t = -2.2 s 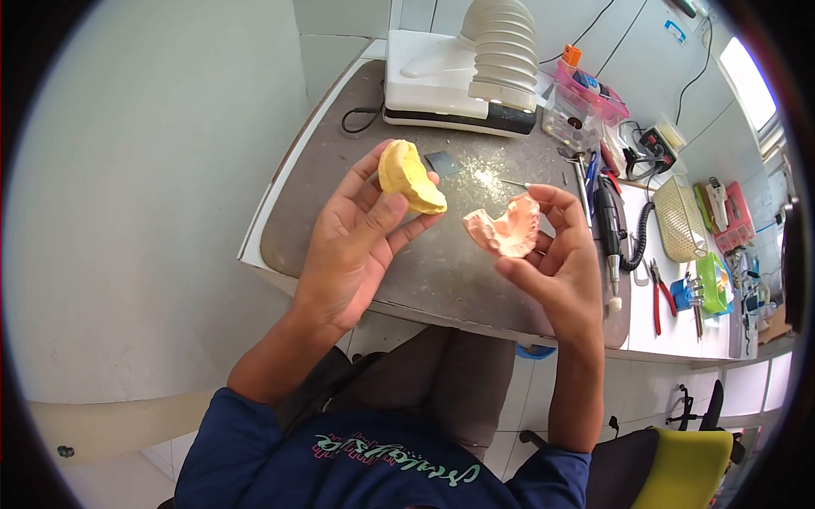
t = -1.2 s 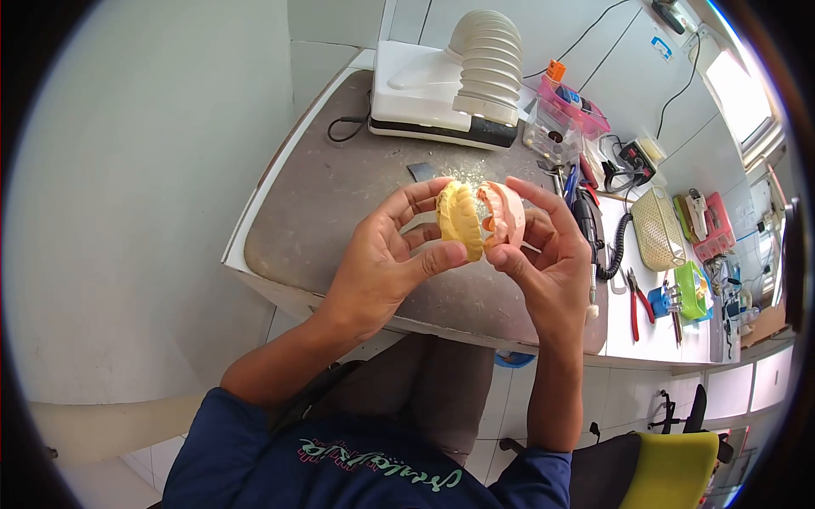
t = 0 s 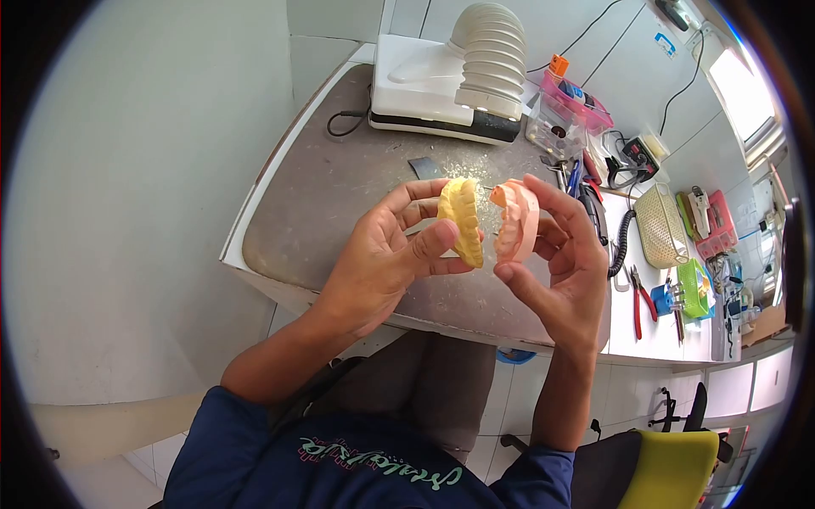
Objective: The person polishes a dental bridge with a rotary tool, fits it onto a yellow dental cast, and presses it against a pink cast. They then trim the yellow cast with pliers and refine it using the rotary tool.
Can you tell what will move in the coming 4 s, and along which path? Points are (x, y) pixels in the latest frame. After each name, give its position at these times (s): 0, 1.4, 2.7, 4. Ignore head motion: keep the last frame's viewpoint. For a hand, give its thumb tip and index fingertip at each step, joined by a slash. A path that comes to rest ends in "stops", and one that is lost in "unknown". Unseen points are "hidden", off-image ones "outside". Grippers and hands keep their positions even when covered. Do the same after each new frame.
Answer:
pink dental cast: (516, 221) (501, 229) stops
left hand: (456, 213)/(450, 182) (451, 201)/(455, 188) (454, 200)/(456, 187) (444, 194)/(462, 197)
right hand: (493, 265)/(522, 177) (479, 283)/(518, 178) (481, 284)/(517, 182) (475, 280)/(518, 186)

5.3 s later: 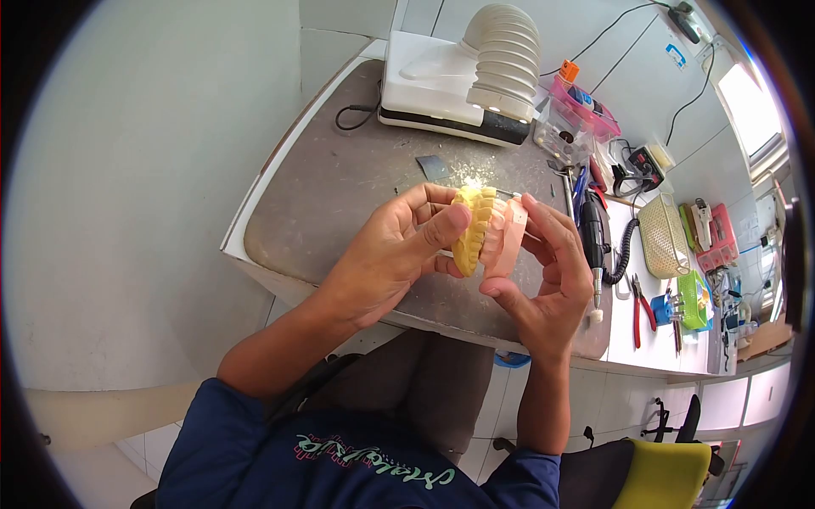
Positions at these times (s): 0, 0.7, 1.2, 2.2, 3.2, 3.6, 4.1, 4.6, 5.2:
left hand: (455, 195)/(466, 199) (466, 212)/(472, 193) (471, 217)/(478, 195) (470, 216)/(474, 200) (479, 232)/(470, 201) (476, 227)/(465, 196) (476, 233)/(476, 184) (465, 231)/(473, 186) (503, 286)/(478, 180)
right hand: (470, 288)/(524, 194) (476, 282)/(538, 196) (474, 287)/(535, 198) (479, 294)/(535, 199) (469, 311)/(530, 210) (468, 310)/(526, 211) (461, 299)/(529, 215) (457, 287)/(524, 218) (459, 286)/(523, 232)

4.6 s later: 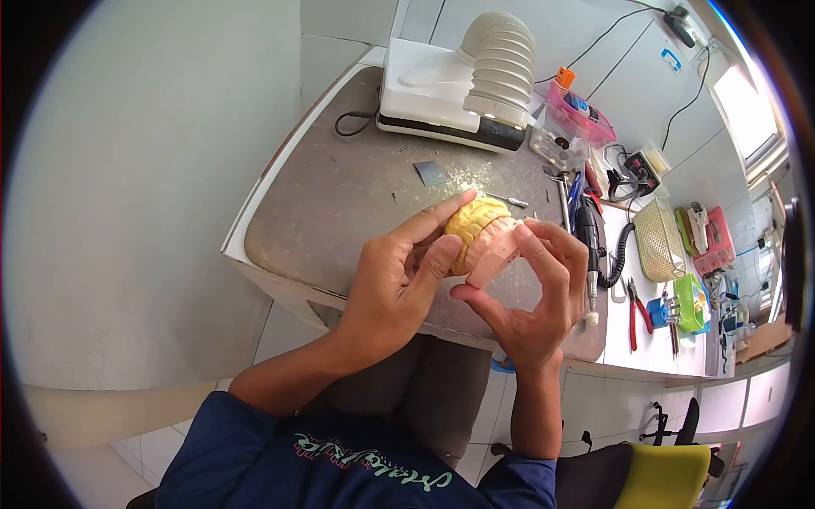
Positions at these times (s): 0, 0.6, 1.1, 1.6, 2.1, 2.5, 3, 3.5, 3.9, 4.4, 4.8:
yellow dental cast: (474, 227) (476, 225) (477, 217) (488, 239) (488, 239) (490, 241) (486, 240) (485, 244) (490, 245) stops
pink dental cast: (493, 252) (496, 254) (488, 250) (496, 272) (492, 271) (495, 272) (491, 272) (484, 275) (486, 274) stops
left hand: (461, 233)/(469, 190) (497, 286)/(473, 184) (480, 271)/(473, 177) (477, 291)/(493, 206) (482, 289)/(497, 206) (485, 291)/(501, 210) (491, 284)/(487, 208) (475, 284)/(490, 212) (480, 283)/(495, 209) (483, 285)/(489, 204) (492, 283)/(493, 210)
right hand: (453, 288)/(518, 221) (455, 287)/(516, 234) (476, 284)/(519, 233) (521, 272)/(533, 243) (512, 275)/(521, 245) (514, 279)/(526, 243) (514, 280)/(527, 245) (492, 286)/(513, 242) (500, 278)/(511, 241) (500, 273)/(509, 242) (496, 280)/(517, 243)

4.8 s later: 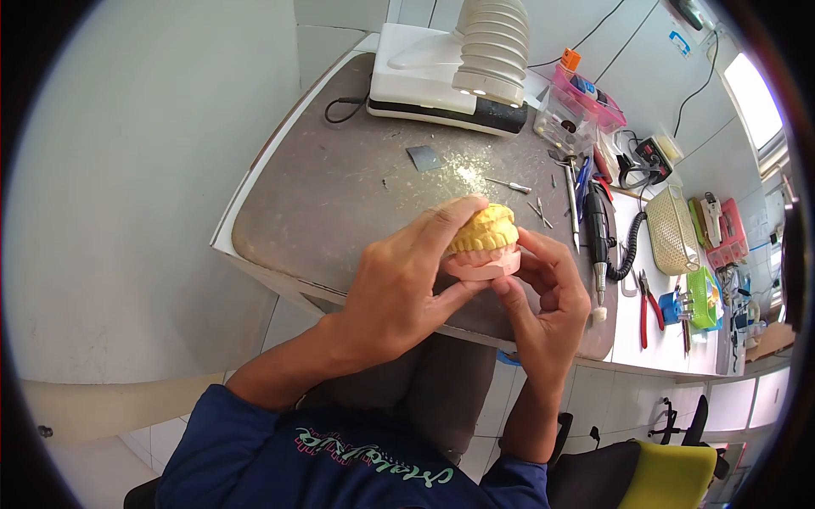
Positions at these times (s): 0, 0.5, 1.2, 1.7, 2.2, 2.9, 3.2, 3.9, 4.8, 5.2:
yellow dental cast: (484, 229) (492, 234) (501, 243) (501, 244) (504, 249) (503, 234) (528, 272) (530, 270) (527, 266) (522, 272)
pink dental cast: (484, 262) (495, 268) (502, 280) (502, 281) (501, 287) (496, 270) (489, 248) (495, 239) (494, 234) (491, 241)
left hand: (487, 275)/(484, 195) (478, 273)/(481, 208) (486, 288)/(486, 216) (484, 291)/(488, 219) (476, 290)/(492, 219) (486, 293)/(486, 217) (486, 237)/(496, 254) (479, 209)/(518, 249) (478, 200)/(518, 240) (478, 206)/(513, 234)
right hand: (492, 272)/(515, 231) (485, 286)/(540, 238) (492, 298)/(538, 223) (491, 298)/(537, 225) (483, 310)/(545, 230) (477, 328)/(542, 228) (522, 314)/(556, 221) (498, 307)/(564, 225) (495, 307)/(562, 225) (501, 329)/(557, 232)

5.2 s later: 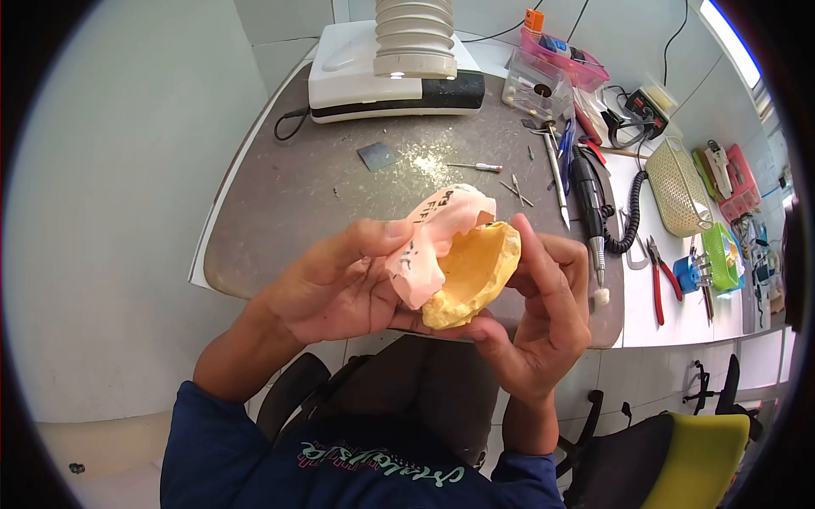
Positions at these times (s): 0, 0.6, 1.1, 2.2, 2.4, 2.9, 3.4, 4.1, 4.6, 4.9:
yellow dental cast: (474, 272) (472, 270) (480, 259) (452, 235) (447, 229) (397, 199) (379, 198) (379, 212) stops
pink dental cast: (436, 239) (434, 236) (440, 224) (482, 266) (477, 267) (500, 251) stops
small dental bridge: hidden hidden hidden hidden hidden (472, 185) (472, 185) (490, 172) (477, 140) (468, 136)
black rotary tool with polishing tip: (588, 205) (588, 205) (588, 205) (588, 205) (588, 205) (588, 205) (588, 205) (591, 207) (627, 131) (594, 188)
left hand: (394, 207)/(470, 225) (394, 206)/(470, 223) (391, 199)/(479, 233) (448, 289)/(422, 216) (443, 269)/(430, 195) (390, 196)/(385, 167) (371, 202)/(361, 160) (483, 172)/(501, 161) (477, 149)/(496, 137) (470, 144)/(491, 132)
right hand: (451, 343)/(516, 215) (446, 342)/(511, 219) (448, 312)/(515, 207) (458, 287)/(509, 228) (457, 285)/(501, 219) (505, 278)/(529, 234) (535, 286)/(559, 242) (584, 225)/(610, 257) (619, 103)/(603, 123) (543, 157)/(544, 130)

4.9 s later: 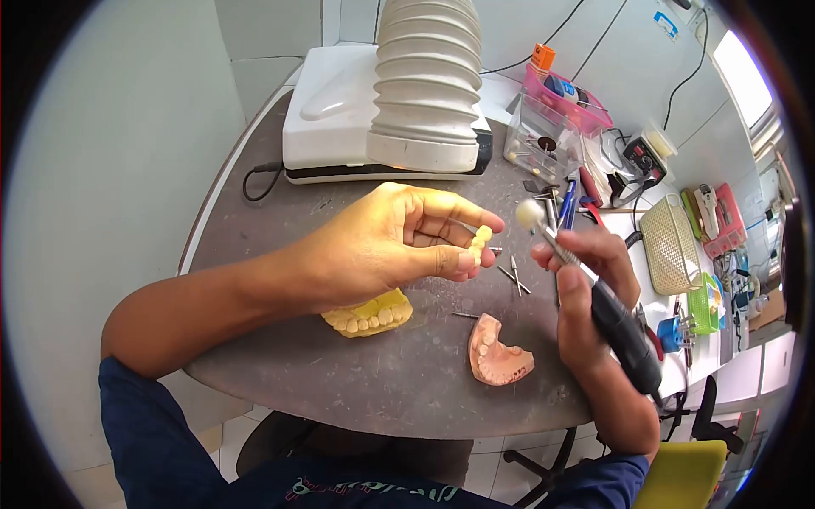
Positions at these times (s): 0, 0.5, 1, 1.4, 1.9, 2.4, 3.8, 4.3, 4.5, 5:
small dental bridge: (479, 243) (479, 246) (474, 251) (472, 253) (468, 258) (470, 257) (472, 242) (453, 222) (445, 210) (426, 209)
black rotary tool with polishing tip: (607, 313) (576, 334) (570, 336) (571, 338) (570, 343) (567, 344) (587, 320) (581, 356) (557, 394) (545, 397)
left hand: (482, 258)/(501, 225) (480, 258)/(497, 230) (476, 260)/(491, 233) (474, 267)/(487, 234) (474, 268)/(489, 231) (477, 268)/(486, 233) (480, 264)/(487, 223) (459, 234)/(466, 198) (451, 222)/(460, 202) (443, 215)/(448, 207)
right hand: (558, 266)/(563, 229) (513, 283)/(547, 258) (500, 298)/(528, 270) (504, 290)/(533, 262) (501, 299)/(530, 268) (494, 303)/(520, 271) (531, 264)/(550, 244) (512, 306)/(524, 275) (476, 387)/(501, 326) (495, 340)/(525, 324)

